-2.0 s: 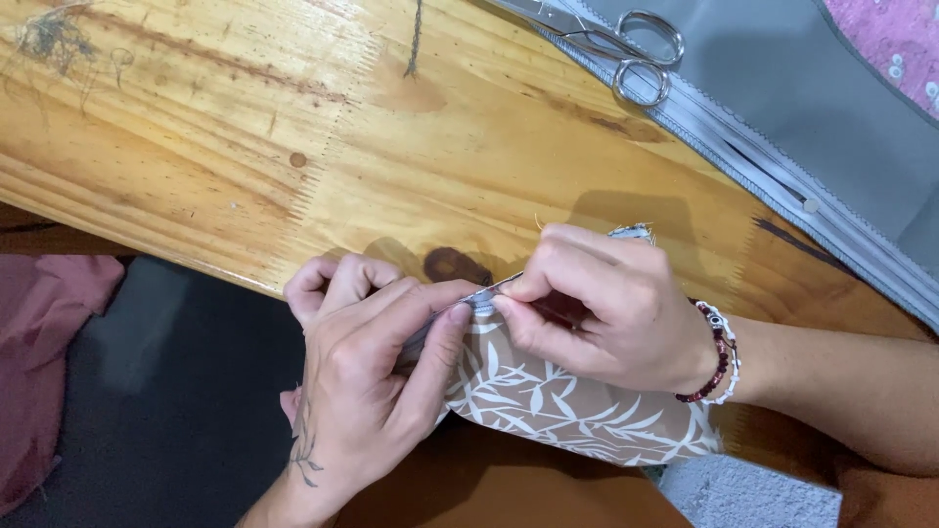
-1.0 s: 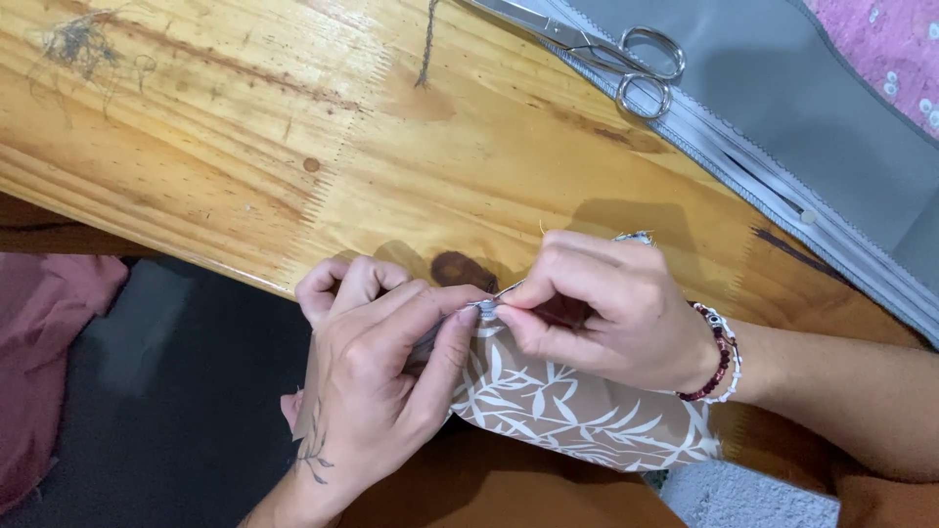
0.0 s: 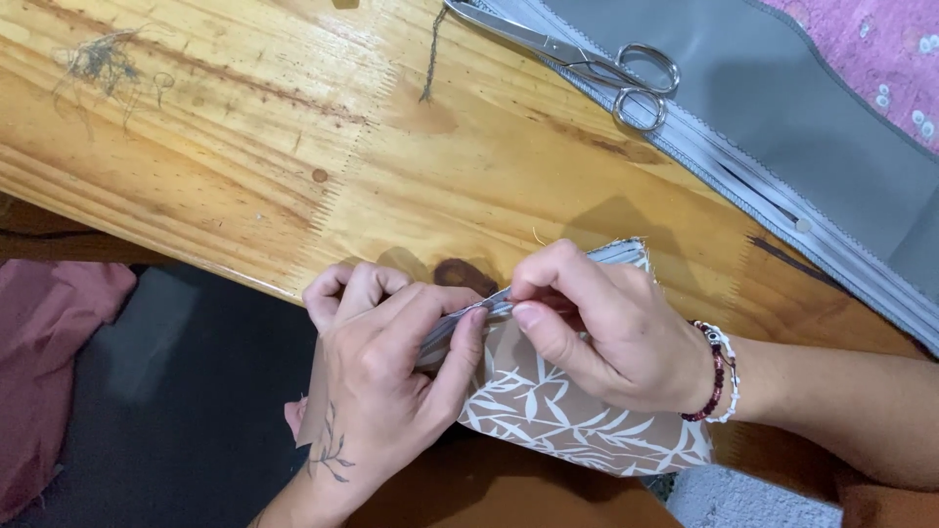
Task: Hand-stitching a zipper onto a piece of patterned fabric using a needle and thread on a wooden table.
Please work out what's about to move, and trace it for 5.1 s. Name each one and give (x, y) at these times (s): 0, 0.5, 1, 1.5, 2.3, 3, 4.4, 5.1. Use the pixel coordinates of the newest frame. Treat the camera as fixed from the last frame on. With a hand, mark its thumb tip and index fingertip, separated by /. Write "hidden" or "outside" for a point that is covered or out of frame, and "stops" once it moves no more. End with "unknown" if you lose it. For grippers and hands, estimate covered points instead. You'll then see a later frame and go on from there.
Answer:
small red-handled seam ripper: (552, 304) (549, 303) (554, 302) (551, 328) (550, 321) (550, 324) (559, 317) (550, 323)
left hand: (484, 308)/(476, 317) (484, 310)/(481, 317) (479, 311)/(477, 314) (469, 315)/(471, 312) (469, 315)/(475, 309) (469, 315)/(477, 314) (496, 305)/(496, 305) (468, 309)/(478, 323)
right hand: (526, 311)/(520, 299) (521, 313)/(519, 306) (519, 302)/(527, 298) (507, 314)/(538, 324) (504, 308)/(536, 322) (504, 313)/(546, 323) (527, 304)/(553, 320) (509, 304)/(541, 325)

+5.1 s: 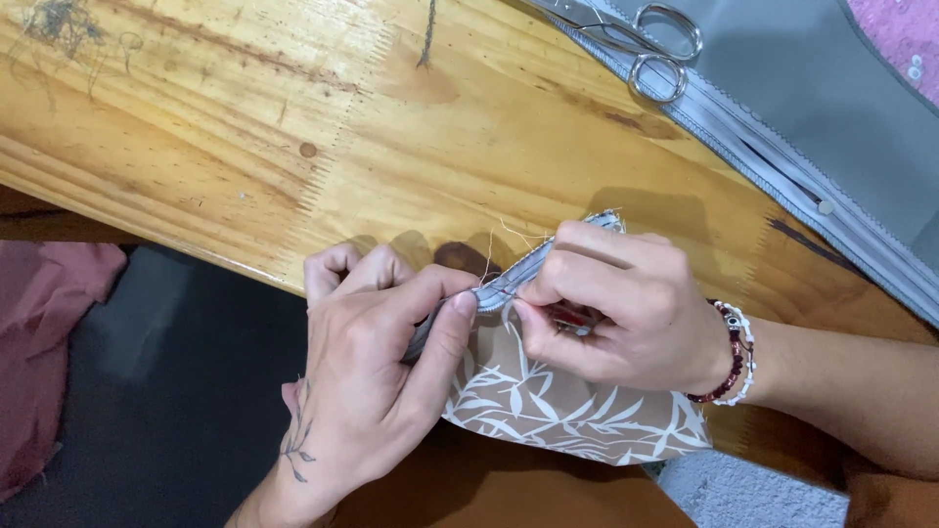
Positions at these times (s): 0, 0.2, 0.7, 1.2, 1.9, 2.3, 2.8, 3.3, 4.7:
small red-handled seam ripper: (558, 312) (558, 312) (559, 307) (605, 231) (560, 312) (559, 310) (558, 310) (556, 311) (591, 260)
left hand: (470, 299)/(480, 313) (469, 301)/(479, 319) (468, 301)/(475, 317) (468, 298)/(477, 319) (464, 291)/(472, 293) (472, 291)/(483, 298) (476, 294)/(482, 300) (476, 294)/(482, 300) (482, 292)/(482, 308)
right hand: (514, 292)/(547, 315) (508, 296)/(539, 310) (514, 288)/(537, 300) (568, 225)/(592, 245) (518, 296)/(554, 311) (515, 293)/(555, 309) (511, 294)/(545, 308) (511, 296)/(547, 311) (550, 251)/(581, 270)

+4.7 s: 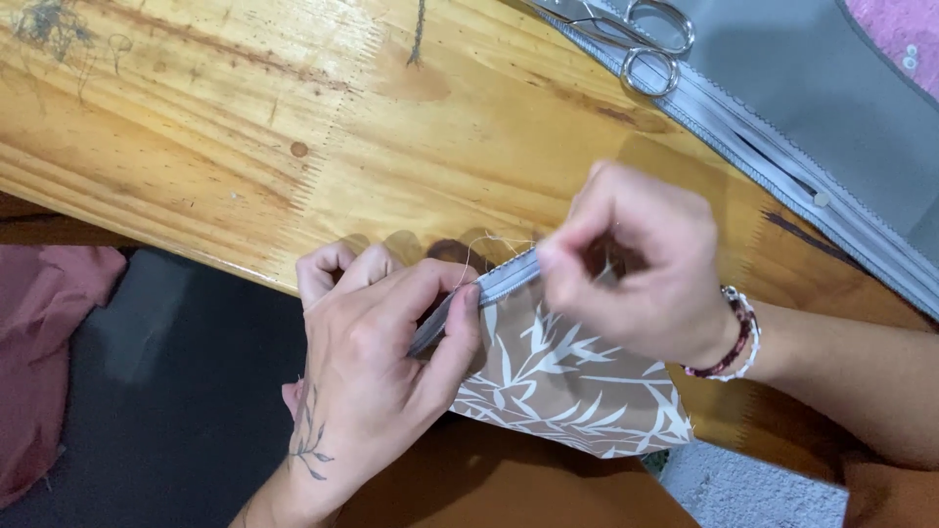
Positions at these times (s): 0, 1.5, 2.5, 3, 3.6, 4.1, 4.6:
small red-handled seam ripper: (584, 255) (586, 250) (604, 218) (558, 305) stops
left hand: (475, 289)/(476, 305) (478, 277)/(481, 294) (474, 278)/(483, 278) stops
right hand: (542, 246)/(575, 265) (540, 243)/(571, 259) (567, 213)/(588, 223) (519, 284)/(559, 307) (515, 282)/(559, 303) (517, 283)/(563, 304) (524, 287)/(563, 306)

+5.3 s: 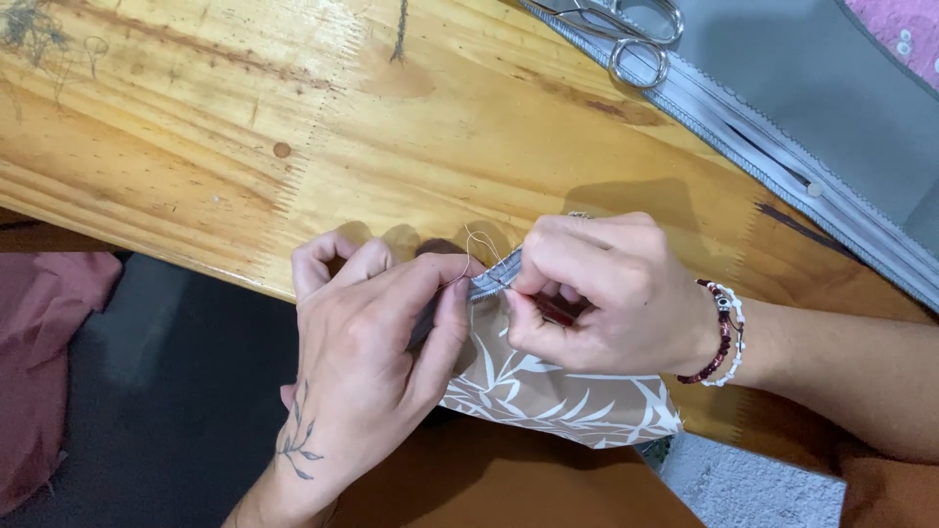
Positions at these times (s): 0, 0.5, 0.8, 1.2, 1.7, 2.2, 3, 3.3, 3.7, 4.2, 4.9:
brown leaf-patterned fabric with zipper: (509, 368) (509, 367) (510, 361) (504, 359) (506, 362) (507, 363) (505, 358) (507, 359) (511, 353) (500, 358) (546, 406)
small red-handled seam ripper: (547, 305) (544, 301) (569, 252) (559, 288) (549, 303) (548, 301) (534, 270) (551, 234) (543, 237) (531, 244) (647, 320)
thin beige thread strand: (477, 233) (477, 233) (477, 233) (477, 233) (477, 233) (477, 233) (486, 244) (478, 231) (489, 253) (394, 239) (345, 85)
left hand: (465, 284)/(476, 279) (468, 285)/(478, 275) (467, 282)/(479, 278) (451, 278)/(464, 274) (474, 278)/(477, 283) (475, 279)/(479, 284) (479, 276)/(484, 269) (473, 277)/(481, 260) (474, 259)/(465, 257) (371, 202)/(383, 203) (331, 52)/(333, 53)
right hand: (510, 285)/(555, 305) (507, 277)/(547, 299) (521, 243)/(555, 259) (526, 275)/(553, 297) (518, 282)/(549, 298) (519, 275)/(548, 294) (496, 271)/(512, 268) (529, 231)/(526, 227) (528, 240)/(517, 232) (518, 241)/(510, 242) (623, 323)/(616, 315)

